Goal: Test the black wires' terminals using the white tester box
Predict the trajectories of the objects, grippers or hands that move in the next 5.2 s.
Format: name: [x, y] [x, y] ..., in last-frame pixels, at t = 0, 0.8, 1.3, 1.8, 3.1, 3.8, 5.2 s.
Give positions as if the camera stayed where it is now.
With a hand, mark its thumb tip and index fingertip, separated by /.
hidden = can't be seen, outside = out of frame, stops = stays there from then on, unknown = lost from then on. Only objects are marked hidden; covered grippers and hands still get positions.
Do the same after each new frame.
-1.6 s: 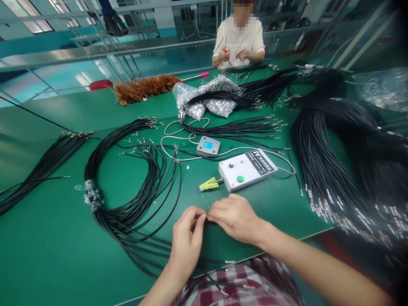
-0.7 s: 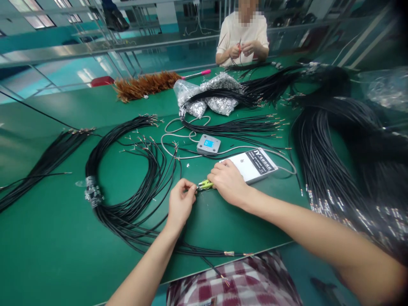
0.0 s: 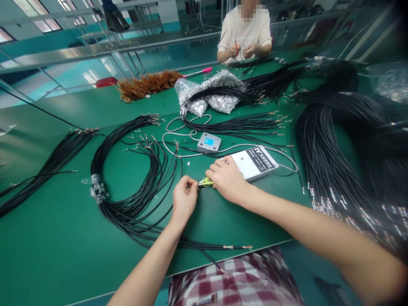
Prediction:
black wire with stripped ends: [150, 228] [148, 229] [158, 238] hidden hidden hidden hidden
black wire with stripped ends: hidden hidden hidden [164, 235] [149, 233] [148, 234] [151, 232]
left hand: [199, 182]/[196, 187] [196, 185]/[193, 189] [161, 172]/[158, 177] unknown
right hand: [211, 177]/[211, 179] [245, 187]/[243, 189] [238, 230]/[233, 220] [229, 244]/[227, 248] [225, 221]/[216, 211] [211, 209]/[210, 209] [209, 209]/[211, 214]

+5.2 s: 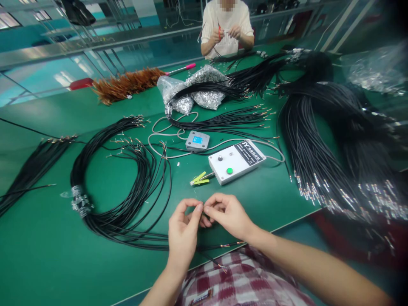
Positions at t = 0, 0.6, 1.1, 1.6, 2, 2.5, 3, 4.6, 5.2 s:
black wire with stripped ends: [142, 241] [139, 238] [130, 242] [133, 233] [136, 230] [137, 231] [137, 230] [128, 203] hidden
black wire with stripped ends: hidden hidden hidden hidden hidden hidden hidden [164, 239] [141, 240]
left hand: [204, 204]/[202, 206] [201, 206]/[200, 212] [186, 187]/[182, 195] [189, 180]/[185, 187] [190, 181]/[187, 187] [190, 181]/[187, 187] [191, 181]/[187, 187] [103, 170]/[93, 170] [207, 214]/[209, 219]
right hand: [201, 209]/[204, 213] [199, 211]/[204, 214] [202, 181]/[199, 178] [202, 176]/[205, 181] [202, 178]/[204, 181] [201, 177]/[204, 181] [206, 179]/[201, 172] [232, 229]/[224, 222] [234, 248]/[228, 238]

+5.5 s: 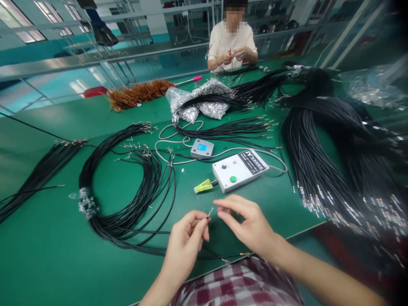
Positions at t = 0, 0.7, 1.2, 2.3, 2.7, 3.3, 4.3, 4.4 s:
right hand: [219, 213]/[212, 205] [220, 217]/[214, 212] [219, 215]/[211, 204] [219, 236]/[207, 216] [222, 230]/[207, 218] [225, 217]/[219, 213] [226, 225]/[214, 216] [225, 223]/[214, 216]

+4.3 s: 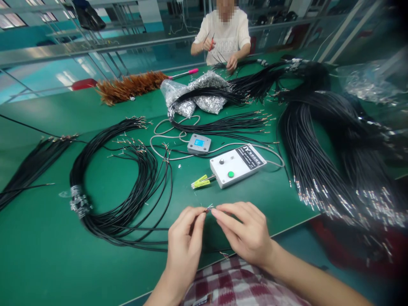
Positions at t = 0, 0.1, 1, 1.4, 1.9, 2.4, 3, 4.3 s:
left hand: [204, 215]/[209, 216] [206, 214]/[208, 218] [208, 214]/[206, 218] [207, 214]/[204, 217] [207, 214]/[203, 219] [206, 214]/[205, 220] [204, 216]/[204, 221] [202, 216]/[194, 209]
right hand: [224, 220]/[212, 212] [223, 219]/[212, 212] [220, 218]/[210, 208] [220, 214]/[213, 202] [203, 209]/[203, 210] [211, 204]/[208, 210] [214, 219]/[208, 217] [198, 213]/[197, 213]

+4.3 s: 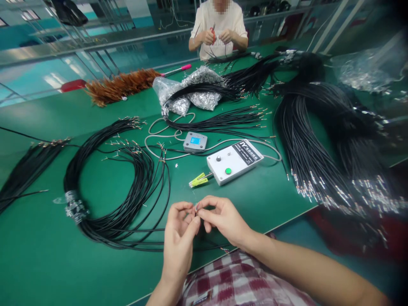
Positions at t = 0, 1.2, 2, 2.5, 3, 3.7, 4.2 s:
left hand: [200, 214]/[192, 208] [197, 207]/[191, 209] [195, 203]/[192, 206] [194, 204]/[192, 206] [192, 204]/[196, 208] [183, 189]/[184, 192] [184, 186]/[187, 190]
right hand: [196, 212]/[196, 212] [209, 205]/[202, 198] [212, 201]/[209, 199] [208, 200]/[209, 204] [201, 205]/[205, 210] [202, 178]/[205, 181] [202, 178]/[205, 181]

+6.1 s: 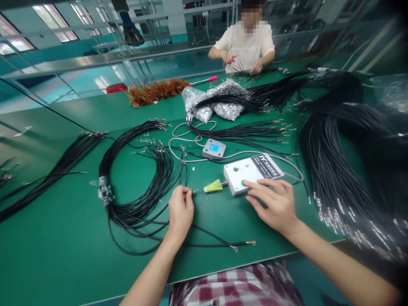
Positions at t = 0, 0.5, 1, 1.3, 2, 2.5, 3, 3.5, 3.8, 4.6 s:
black wire with stripped ends: [148, 235] [166, 238] hidden hidden hidden hidden hidden hidden hidden hidden
black wire with stripped ends: [204, 230] [204, 230] [204, 230] [171, 220] [158, 227] [155, 229] [160, 227] [160, 230] [158, 230] [149, 232]
left hand: [192, 191]/[192, 195] [163, 186]/[162, 188] unknown
right hand: [250, 194]/[249, 194] [233, 251]/[232, 239] [250, 268]/[239, 266] [255, 297]/[244, 271] [219, 212]/[217, 210] [215, 208]/[211, 207] [213, 216]/[213, 221] [220, 211]/[216, 216] [216, 218]/[217, 209] [219, 188]/[219, 191]

